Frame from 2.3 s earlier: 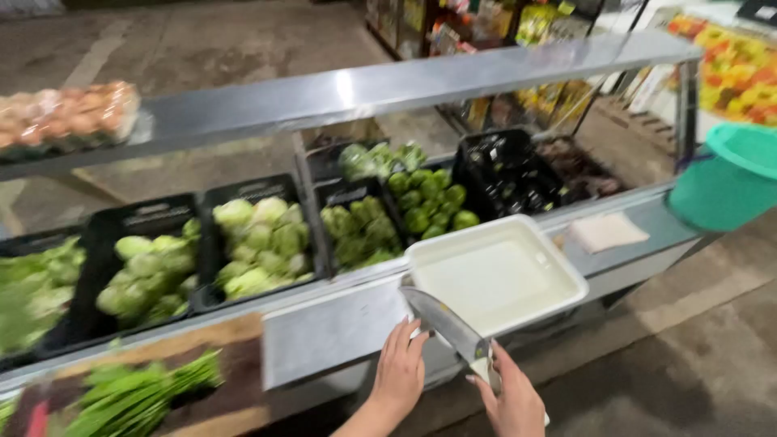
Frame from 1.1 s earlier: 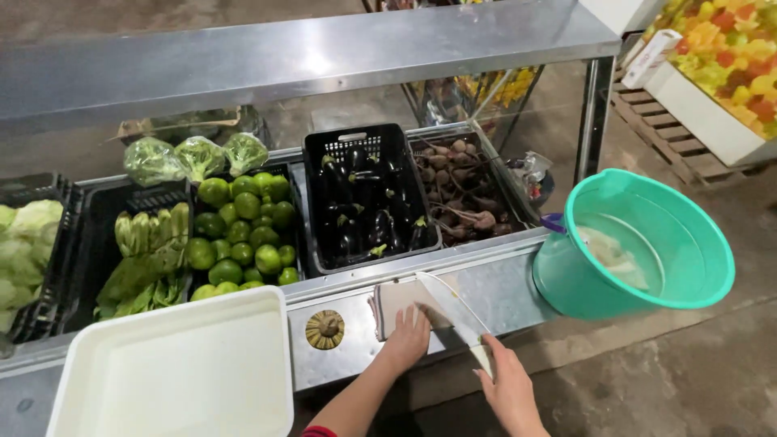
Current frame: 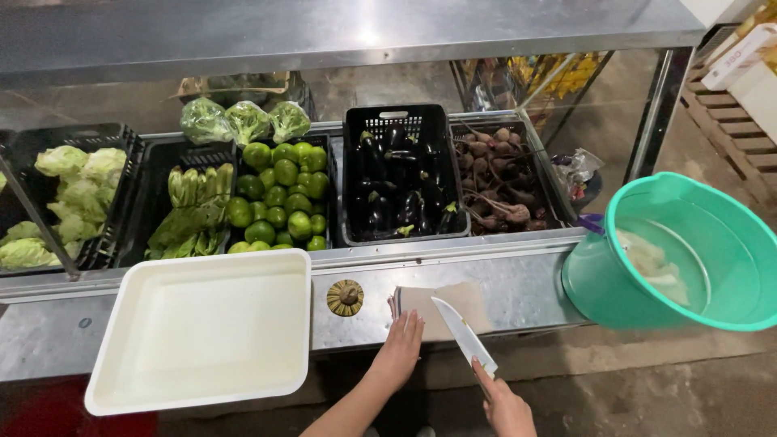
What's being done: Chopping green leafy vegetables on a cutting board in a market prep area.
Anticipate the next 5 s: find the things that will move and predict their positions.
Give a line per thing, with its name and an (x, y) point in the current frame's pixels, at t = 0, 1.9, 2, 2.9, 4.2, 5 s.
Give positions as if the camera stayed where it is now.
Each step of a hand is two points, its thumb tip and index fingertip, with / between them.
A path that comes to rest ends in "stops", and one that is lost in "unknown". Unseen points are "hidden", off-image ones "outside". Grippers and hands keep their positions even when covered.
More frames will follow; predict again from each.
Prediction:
large knife with white handle: (470, 344) hidden hidden (494, 333) (463, 330) (450, 342)
bunch of long green leaves: (149, 386) (149, 386) (149, 386) (149, 386) (380, 335) (373, 341)
left hand: (416, 354)/(418, 319) (432, 334)/(430, 327) (440, 334)/(435, 335) (440, 347)/(462, 321) (451, 348)/(437, 309) (430, 339)/(424, 329)

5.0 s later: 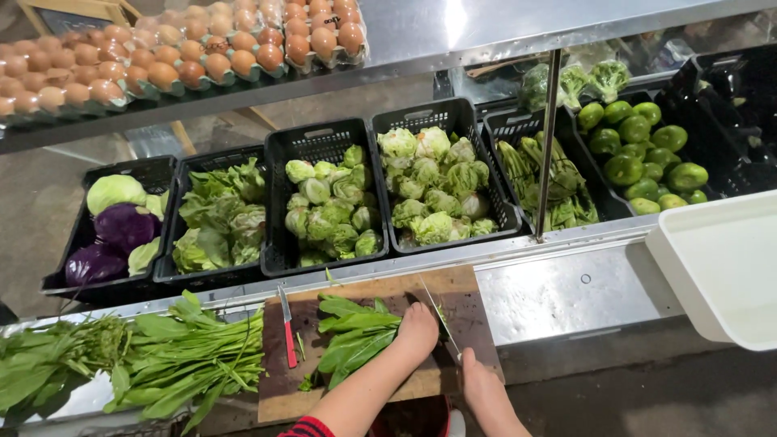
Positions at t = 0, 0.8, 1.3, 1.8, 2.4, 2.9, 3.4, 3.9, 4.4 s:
large knife with white handle: (447, 330) (449, 323) (442, 329) (441, 330) (436, 331) (434, 327) (434, 329) (428, 335) (436, 330)
bunch of long green leaves: (370, 333) (369, 340) (364, 339) (363, 343) stops
right hand: (468, 367)/(470, 363) (464, 360)/(471, 354) (460, 367)/(466, 358) (456, 370)/(463, 364) (454, 366)/(458, 357) (450, 366)/(458, 359) (448, 367)/(454, 360) (444, 372)/(449, 364) (451, 367)/(459, 360)

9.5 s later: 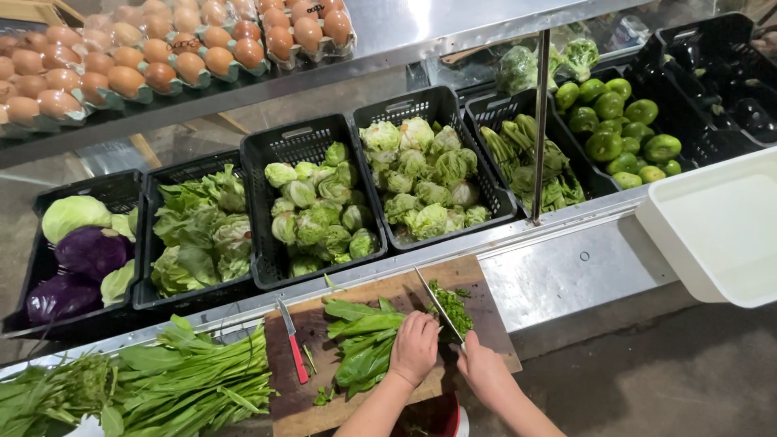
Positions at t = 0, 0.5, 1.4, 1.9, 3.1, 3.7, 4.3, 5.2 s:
large knife with white handle: (446, 314) (447, 317) (443, 314) (454, 330) (443, 319) stops
left hand: (437, 331)/(436, 322) (438, 333)/(437, 320) (436, 333)/(436, 322) (437, 333)/(437, 321) (435, 331)/(435, 320) (433, 331)/(432, 323) (434, 333)/(434, 322) (428, 344)/(432, 326)
right hand: (458, 351)/(469, 342) (462, 359)/(471, 351) (457, 352)/(466, 344) (469, 365)/(478, 358) (458, 356)/(466, 348) (462, 354)/(474, 348) (455, 352)/(465, 345) (458, 361)/(471, 355)

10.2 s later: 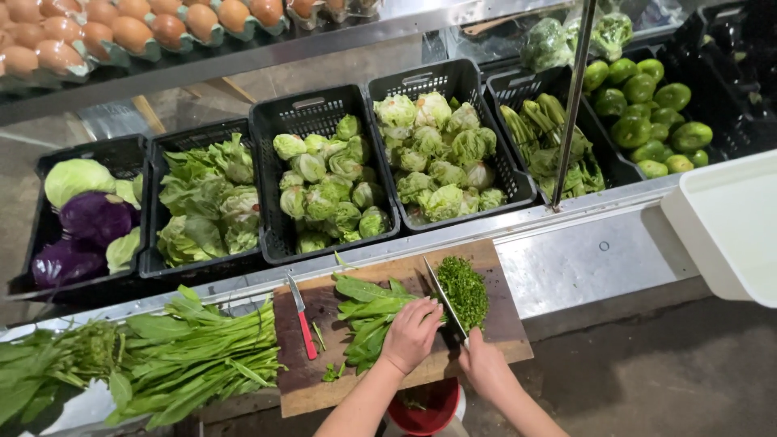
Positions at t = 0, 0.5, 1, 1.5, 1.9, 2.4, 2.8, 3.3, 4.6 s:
left hand: (438, 323)/(440, 308) (437, 326)/(436, 307) (436, 324)/(435, 311) (435, 325)/(436, 310) (439, 330)/(435, 307) (440, 329)/(426, 313) stops

